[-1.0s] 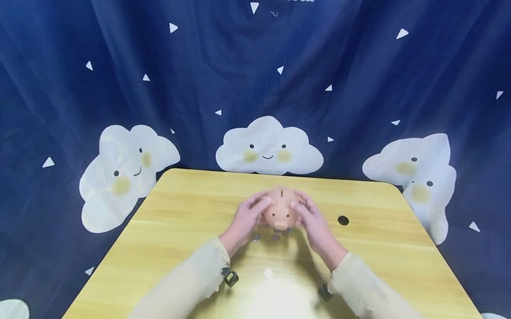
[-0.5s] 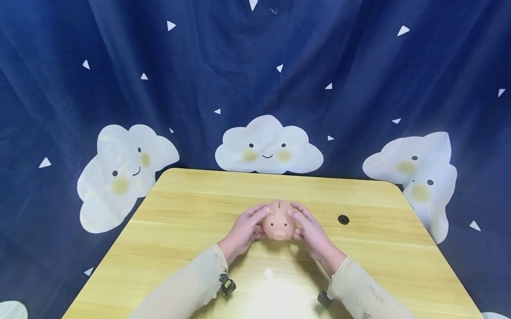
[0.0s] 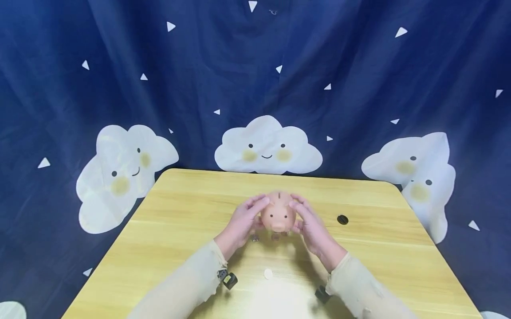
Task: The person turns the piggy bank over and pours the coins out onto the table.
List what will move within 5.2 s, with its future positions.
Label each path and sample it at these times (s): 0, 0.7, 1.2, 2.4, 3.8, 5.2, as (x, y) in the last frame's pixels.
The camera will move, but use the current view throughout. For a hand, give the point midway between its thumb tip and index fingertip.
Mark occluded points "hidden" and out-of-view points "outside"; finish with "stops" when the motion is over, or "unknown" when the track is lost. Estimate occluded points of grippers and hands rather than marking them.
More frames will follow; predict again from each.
pink piggy bank: (279, 212) (279, 222) (281, 211) (278, 224) (278, 187) (275, 198)
left hand: (267, 199) (266, 209) (268, 198) (265, 211) (266, 174) (265, 186)
right hand: (292, 200) (289, 210) (293, 199) (288, 210) (289, 176) (285, 187)

